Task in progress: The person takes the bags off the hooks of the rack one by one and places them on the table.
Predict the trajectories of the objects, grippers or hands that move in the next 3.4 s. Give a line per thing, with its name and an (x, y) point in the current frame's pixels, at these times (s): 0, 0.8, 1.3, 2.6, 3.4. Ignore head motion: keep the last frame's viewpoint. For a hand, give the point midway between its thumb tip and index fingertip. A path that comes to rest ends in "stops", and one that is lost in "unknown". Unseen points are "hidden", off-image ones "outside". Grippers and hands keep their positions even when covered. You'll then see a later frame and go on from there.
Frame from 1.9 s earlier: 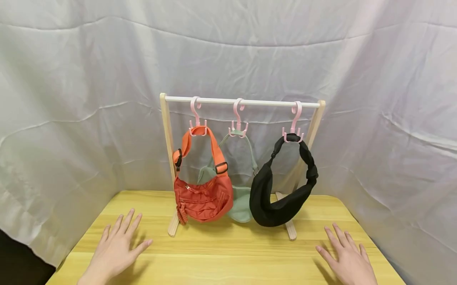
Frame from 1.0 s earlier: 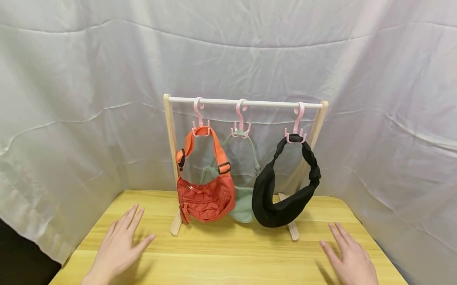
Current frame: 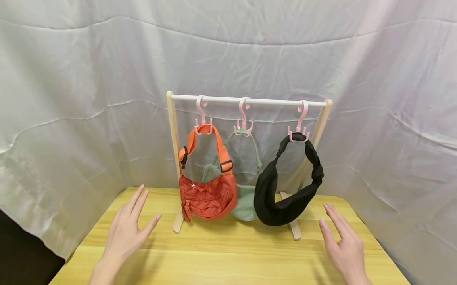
left hand: (155, 203) (162, 188) (167, 177) (187, 142) (197, 118)
right hand: (324, 213) (303, 195) (285, 187) (252, 161) (231, 145)

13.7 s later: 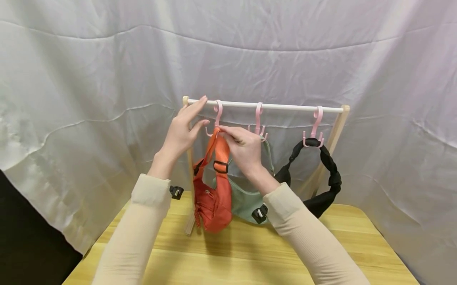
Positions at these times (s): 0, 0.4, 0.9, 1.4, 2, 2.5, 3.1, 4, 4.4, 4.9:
orange-red shoulder bag: (214, 202) (216, 205) (216, 206) (217, 208) (217, 212) (218, 216) (223, 222) (230, 226) stops
left hand: (209, 111) (202, 122) (199, 142) (199, 161) (200, 175) (203, 184) (205, 193) (200, 199) (197, 198) (195, 196)
right hand: (221, 129) (223, 130) (225, 132) (226, 130) (226, 131) (227, 134) (237, 135) (257, 150) (259, 163) (262, 183)

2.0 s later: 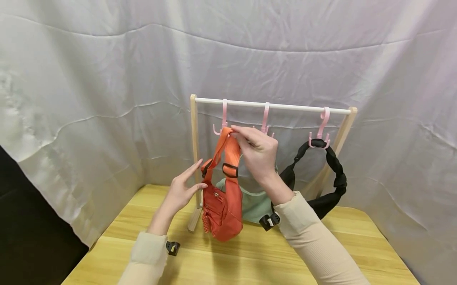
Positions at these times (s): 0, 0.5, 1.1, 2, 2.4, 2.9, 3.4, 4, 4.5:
orange-red shoulder bag: (223, 209) (224, 213) (227, 219) (235, 224) (236, 223) (235, 222) (230, 219) (221, 215) (216, 214)
left hand: (205, 173) (208, 182) (210, 191) (205, 196) (202, 195) (200, 193) (200, 192) (191, 188) (187, 186)
right hand: (233, 130) (234, 132) (244, 134) (263, 149) (264, 163) (266, 182) (262, 199) (256, 213) (247, 226)

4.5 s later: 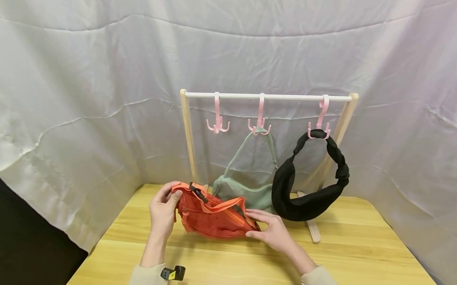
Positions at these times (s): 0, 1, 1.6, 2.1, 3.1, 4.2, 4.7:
orange-red shoulder bag: (214, 214) (208, 220) (193, 226) (176, 227) (160, 227) (160, 234) (161, 234)
left hand: (182, 186) (170, 190) (150, 196) (134, 197) (122, 200) (126, 209) (125, 211)
right hand: (247, 224) (249, 221) (234, 219) (217, 219) (199, 214) (198, 219) (198, 218)

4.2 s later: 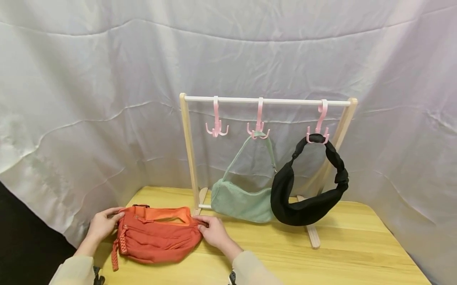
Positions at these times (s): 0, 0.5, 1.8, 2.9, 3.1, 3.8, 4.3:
left hand: (125, 211) (124, 212) (146, 201) (190, 196) (196, 193) (219, 175) (232, 164)
right hand: (197, 222) (197, 221) (209, 214) (239, 206) (245, 204) (268, 186) (277, 159)

